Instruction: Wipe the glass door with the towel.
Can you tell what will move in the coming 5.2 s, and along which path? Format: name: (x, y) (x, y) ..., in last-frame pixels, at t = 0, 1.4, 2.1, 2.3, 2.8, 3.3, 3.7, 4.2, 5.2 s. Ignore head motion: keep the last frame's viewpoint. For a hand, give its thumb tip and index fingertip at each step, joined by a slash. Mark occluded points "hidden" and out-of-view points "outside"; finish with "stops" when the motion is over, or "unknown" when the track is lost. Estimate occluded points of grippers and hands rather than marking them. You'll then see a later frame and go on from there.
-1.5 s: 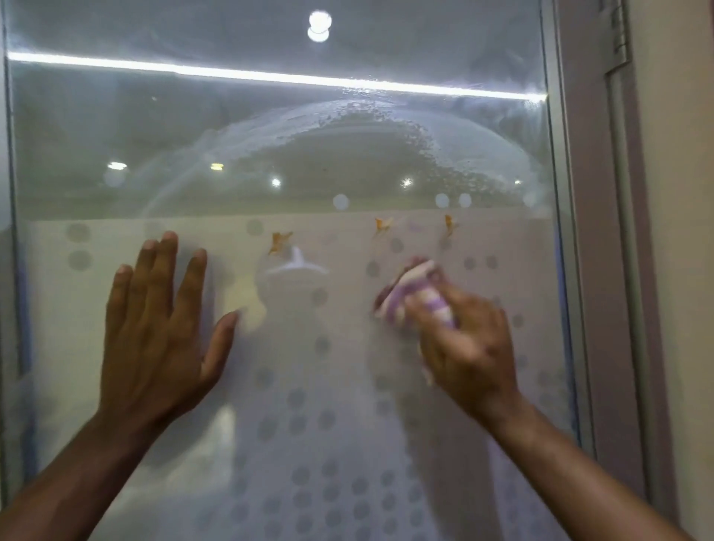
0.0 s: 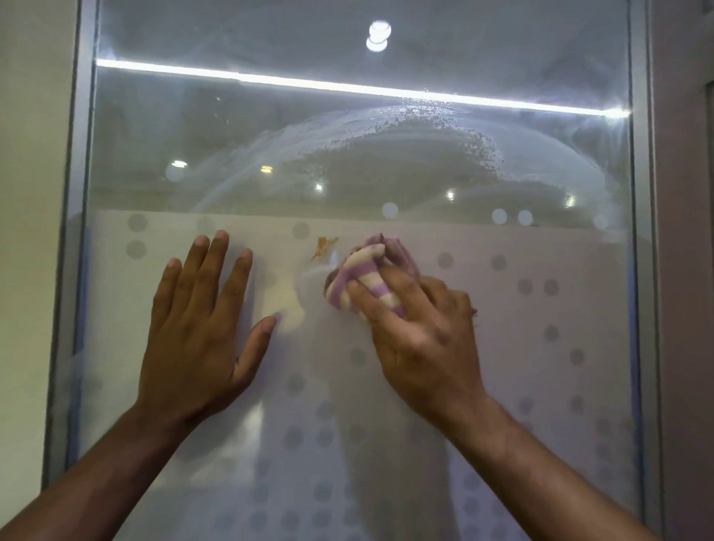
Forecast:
purple and white striped towel: (368, 276) (438, 183) (239, 249) (310, 151) (136, 400) (241, 421) (558, 354) (580, 427) (182, 525)
left hand: (267, 316)/(236, 250) (159, 311)/(135, 245) (131, 326)/(127, 251) (136, 327)/(128, 250) (61, 322)/(87, 245) (179, 382)/(167, 303) (239, 364)/(215, 302) (238, 361)/(213, 302) (244, 370)/(226, 303)
right hand: (389, 301)/(364, 278) (417, 207)/(433, 163) (267, 268)/(246, 249) (317, 180)/(322, 136) (152, 439)/(122, 417) (265, 450)/(230, 429) (557, 392)/(563, 339) (551, 456)/(610, 428) outside/(159, 530)

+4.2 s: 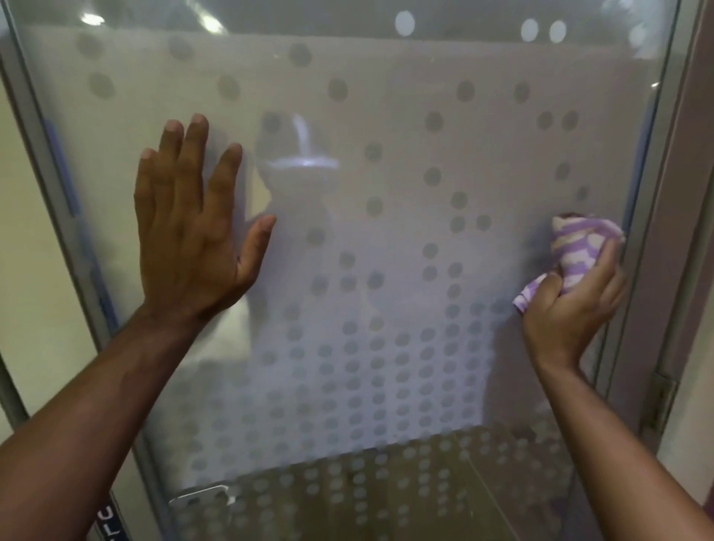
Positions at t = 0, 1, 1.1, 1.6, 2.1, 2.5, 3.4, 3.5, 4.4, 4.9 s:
purple and white striped towel: (580, 250) (235, 356) (250, 375) (470, 311) (609, 309) (578, 347) (345, 394) (313, 400) outside outside
left hand: (259, 208)/(218, 143) (271, 210)/(233, 143) (292, 219)/(253, 152) (342, 278)/(309, 221) (338, 292)/(307, 236) (336, 289)/(304, 238) (291, 315)/(275, 258) (261, 319)/(246, 264) outside/(109, 505) outside
right hand: (550, 277)/(607, 248) (242, 381)/(217, 360) (260, 395)/(232, 378) (484, 330)/(482, 306) (590, 344)/(611, 303) (559, 372)/(579, 343) (318, 434)/(319, 393) (292, 444)/(289, 398) outside/(143, 509) outside

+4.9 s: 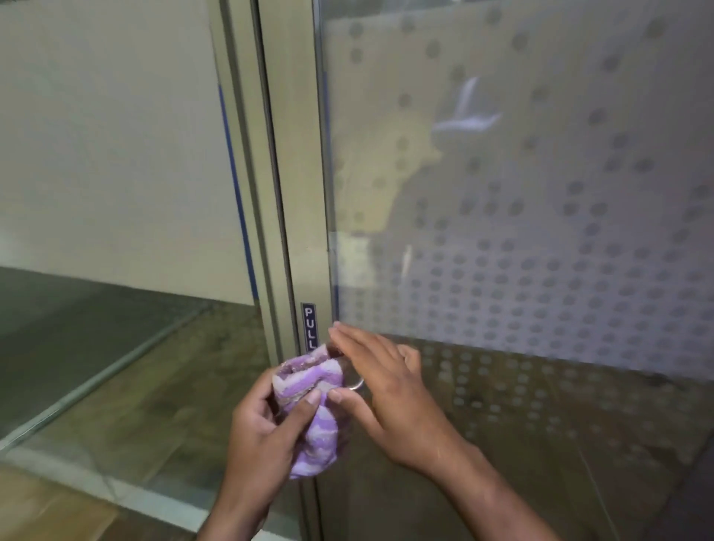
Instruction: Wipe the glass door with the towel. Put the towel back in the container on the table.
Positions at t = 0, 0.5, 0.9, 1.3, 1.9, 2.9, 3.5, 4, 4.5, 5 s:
purple and white striped towel: (310, 411) outside hidden hidden hidden hidden hidden hidden hidden hidden
left hand: (318, 400)/(314, 368) outside unknown
right hand: (331, 388)/(332, 330) outside unknown

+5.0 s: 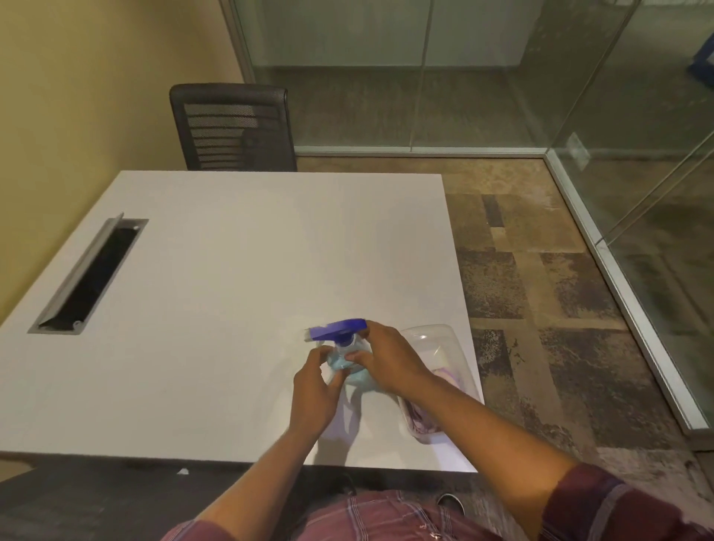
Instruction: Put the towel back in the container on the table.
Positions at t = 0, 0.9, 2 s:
spray bottle with blue trigger: (349, 355) (441, 327) (440, 336)
left hand: (344, 366)/(337, 352) (423, 373)/(408, 362) (442, 380)/(412, 343)
right hand: (349, 353)/(351, 332) (446, 323)/(456, 316) (443, 363)/(464, 331)

